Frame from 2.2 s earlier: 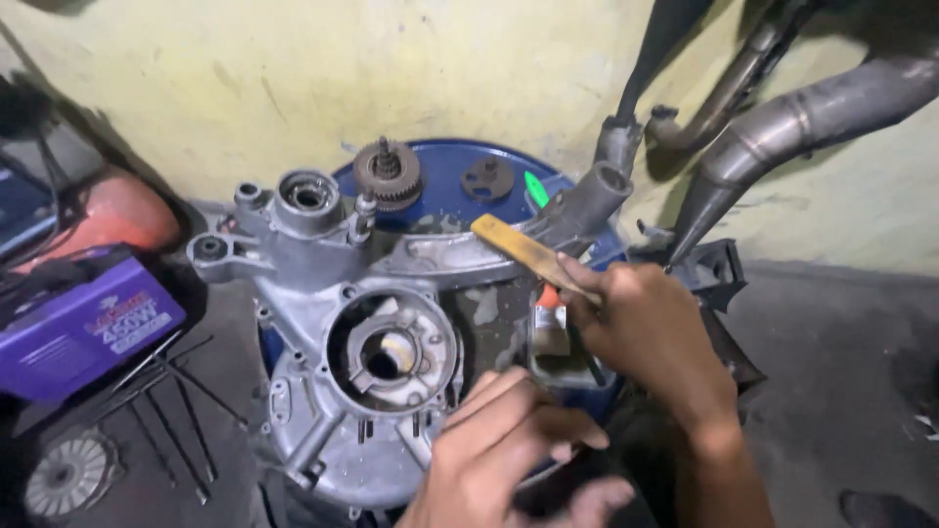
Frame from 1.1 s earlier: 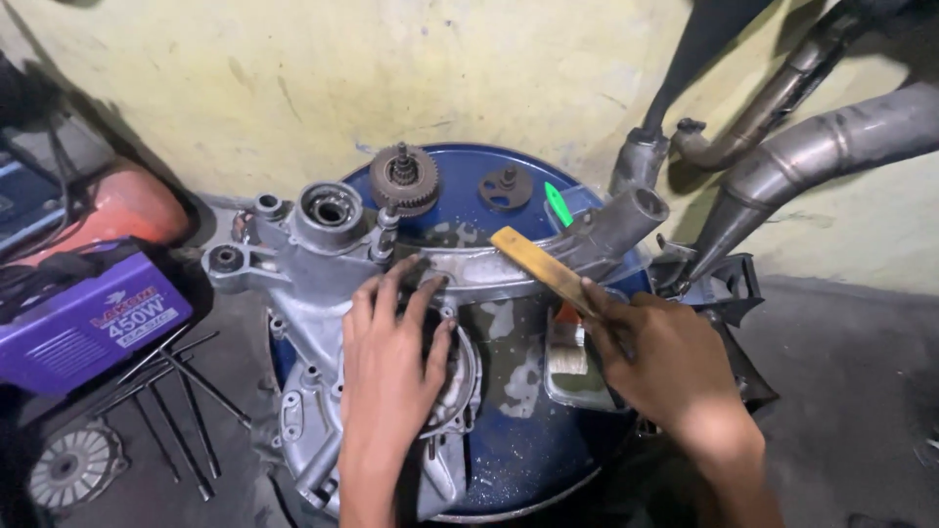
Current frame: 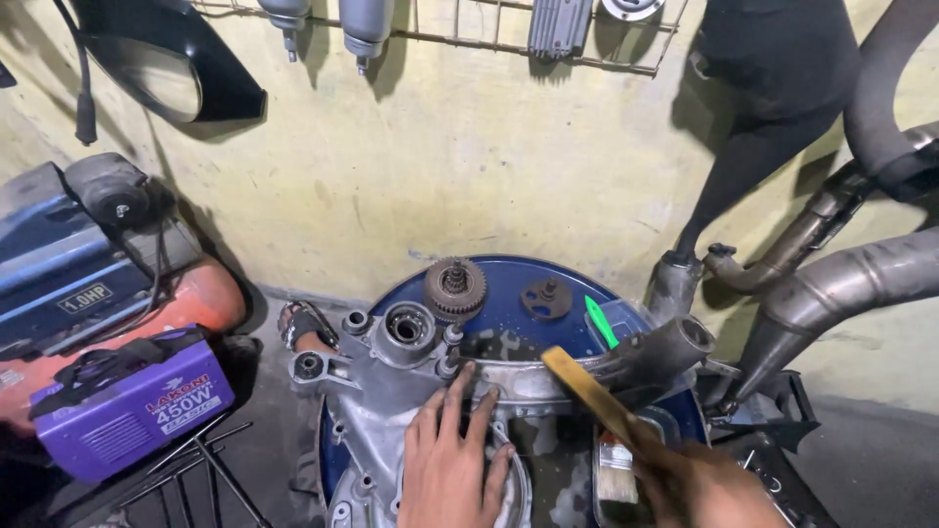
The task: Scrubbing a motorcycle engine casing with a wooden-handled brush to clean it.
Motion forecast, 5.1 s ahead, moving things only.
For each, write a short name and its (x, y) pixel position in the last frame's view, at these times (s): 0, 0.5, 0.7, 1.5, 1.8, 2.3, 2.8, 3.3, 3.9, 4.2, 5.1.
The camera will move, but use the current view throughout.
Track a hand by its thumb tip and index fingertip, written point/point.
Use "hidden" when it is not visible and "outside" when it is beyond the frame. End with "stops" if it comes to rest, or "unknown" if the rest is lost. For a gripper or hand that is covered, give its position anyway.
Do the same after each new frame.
wooden-handled wire brush: (609, 412) (594, 398) (631, 427) (612, 421) (608, 415) (608, 407) (597, 407) (600, 419) (610, 425) (610, 427) (602, 411)
silver motorcycle engine casing: (440, 422) (440, 419) (439, 426) (432, 434) (429, 439) (426, 419) (434, 413) (433, 420) (434, 416) (431, 422) (427, 428)
left hand: (510, 448)/(494, 391) (509, 457)/(493, 396) (508, 461)/(492, 398) (516, 469)/(496, 403) (512, 463)/(494, 404) (496, 458)/(487, 408) (521, 472)/(485, 412) (523, 475)/(485, 410) (521, 472)/(486, 412) (519, 471)/(484, 413) outside/(510, 487)
right hand: (636, 468)/(621, 415) (625, 452)/(604, 408) (653, 475)/(631, 431) (638, 472)/(629, 428) (637, 469)/(623, 414) (634, 466)/(624, 413) (624, 467)/(612, 412) (631, 487)/(622, 428) (632, 484)/(618, 436) (636, 481)/(621, 420) (621, 459)/(614, 410)

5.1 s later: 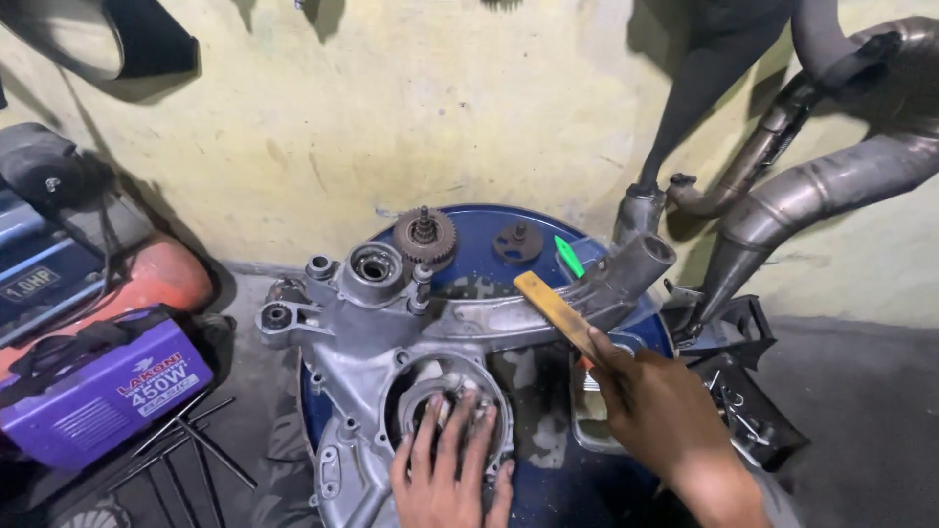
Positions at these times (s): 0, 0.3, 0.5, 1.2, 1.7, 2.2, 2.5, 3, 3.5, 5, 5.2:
wooden-handled wire brush: (578, 333) (580, 331) (583, 342) (579, 335) (575, 335) (571, 346) (570, 343) (574, 339) (593, 343) (688, 397) (700, 395)
left hand: (513, 458)/(495, 410) (514, 458)/(500, 413) (511, 456)/(496, 413) (512, 458)/(501, 434) (512, 451)/(502, 431) (517, 466)/(504, 428) (512, 459)/(508, 429) (518, 456)/(504, 423) (516, 480)/(502, 424) (612, 329)/(605, 257) (614, 302)/(597, 251)
right hand: (598, 374)/(589, 331) (600, 373)/(592, 327) (598, 389)/(585, 334) (600, 392)/(586, 332) (594, 387)/(580, 334) (588, 395)/(574, 340) (591, 391)/(578, 335) (590, 385)/(583, 334) (611, 387)/(589, 341) (722, 422)/(678, 386) (734, 421)/(699, 391)

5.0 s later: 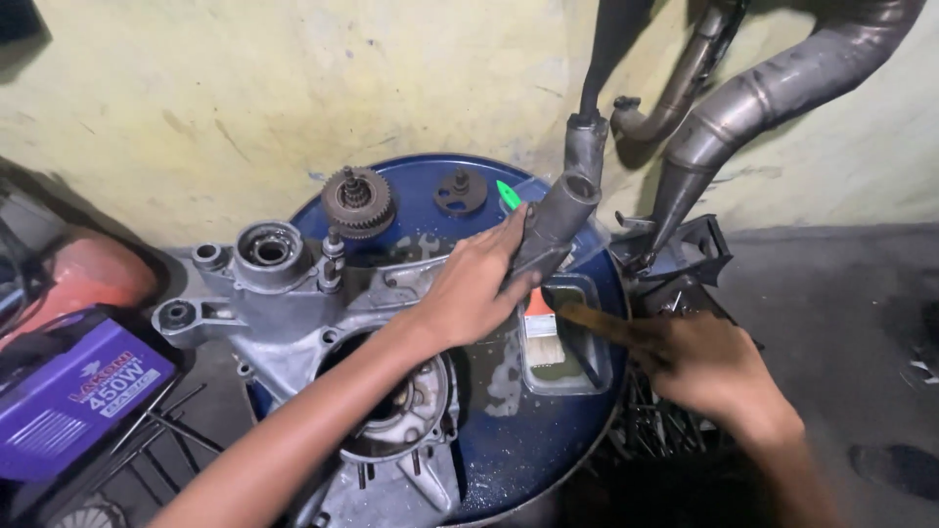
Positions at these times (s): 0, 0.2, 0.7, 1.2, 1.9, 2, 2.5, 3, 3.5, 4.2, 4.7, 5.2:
wooden-handled wire brush: (624, 333) (635, 330) (657, 326) (627, 279) (627, 271) (628, 267) (619, 274) (616, 279) (615, 278) (628, 254) (640, 254) (628, 247)
left hand: (540, 277)/(528, 202) (541, 248)/(523, 195) (483, 266)/(509, 225) (516, 254)/(500, 235) (520, 253)/(500, 240) (507, 267)/(502, 236) (518, 255)/(499, 237) (515, 261)/(500, 235) (514, 245)/(508, 238) (481, 249)/(504, 238) (513, 255)/(519, 220) (516, 255)/(523, 196)
right hand: (655, 354)/(615, 323) (665, 352)/(635, 326) (703, 361)/(696, 333) (656, 312)/(653, 286) (658, 301)/(659, 268) (660, 299)/(660, 267) (650, 306)/(649, 276) (646, 306)/(644, 277) (646, 308)/(643, 281) (648, 287)/(661, 263) (669, 296)/(683, 268) (666, 288)/(674, 265)

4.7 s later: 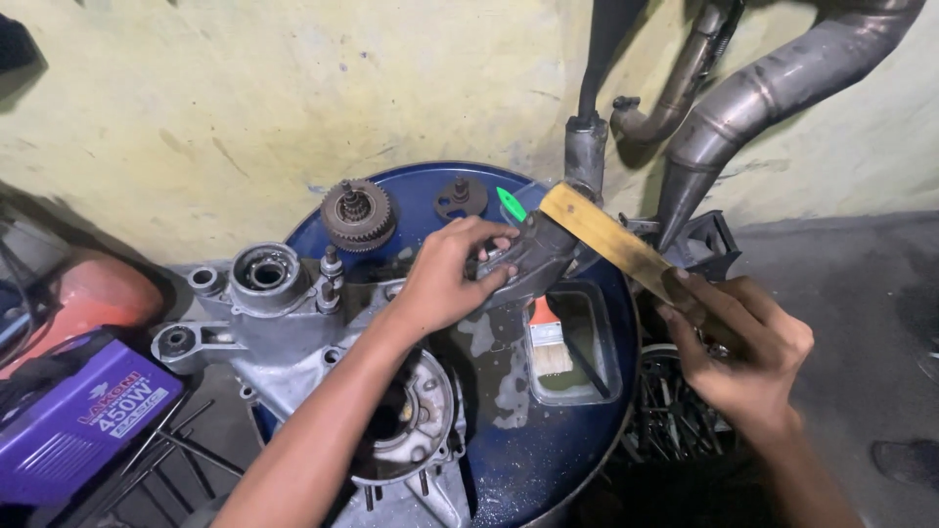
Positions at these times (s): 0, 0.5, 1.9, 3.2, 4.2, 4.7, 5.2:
wooden-handled wire brush: (643, 264) (631, 257) (589, 259) (607, 244) (607, 264) (599, 270) (632, 262)
left hand: (513, 269)/(517, 233) (516, 269)/(520, 209) (512, 263)/(511, 232) (513, 275)/(505, 233) (490, 306)/(472, 264) (512, 296)/(492, 260) (522, 289)/(505, 240)
right hand: (675, 307)/(688, 278) (671, 298)/(679, 275) (619, 289)/(618, 266) (635, 303)/(634, 273) (634, 308)/(626, 300) (635, 297)/(634, 286) (654, 309)/(661, 267)

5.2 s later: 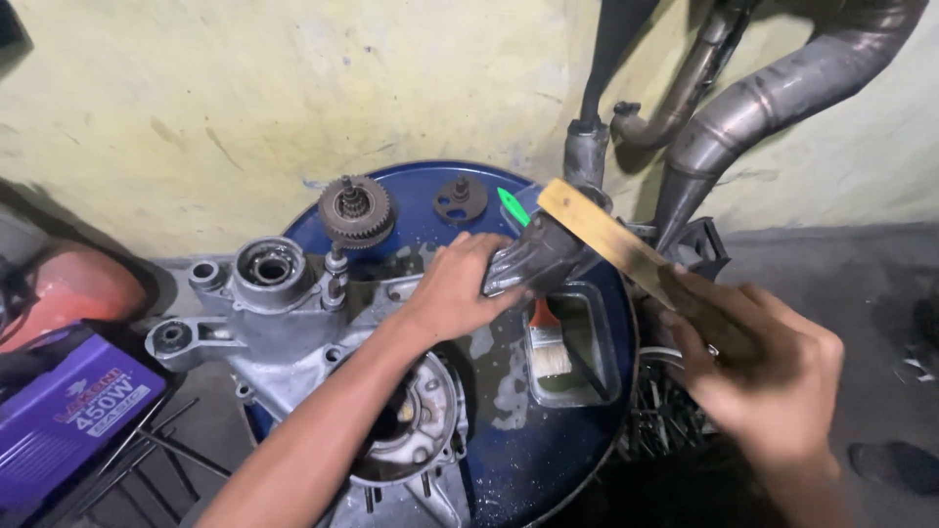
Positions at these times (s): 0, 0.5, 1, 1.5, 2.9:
wooden-handled wire brush: (646, 267) (622, 258) (638, 264) (613, 263) (624, 269)
right hand: (666, 314)/(676, 273) (653, 296)/(658, 263) (673, 296)/(679, 270) (650, 294)/(648, 280) (647, 312)/(647, 280)

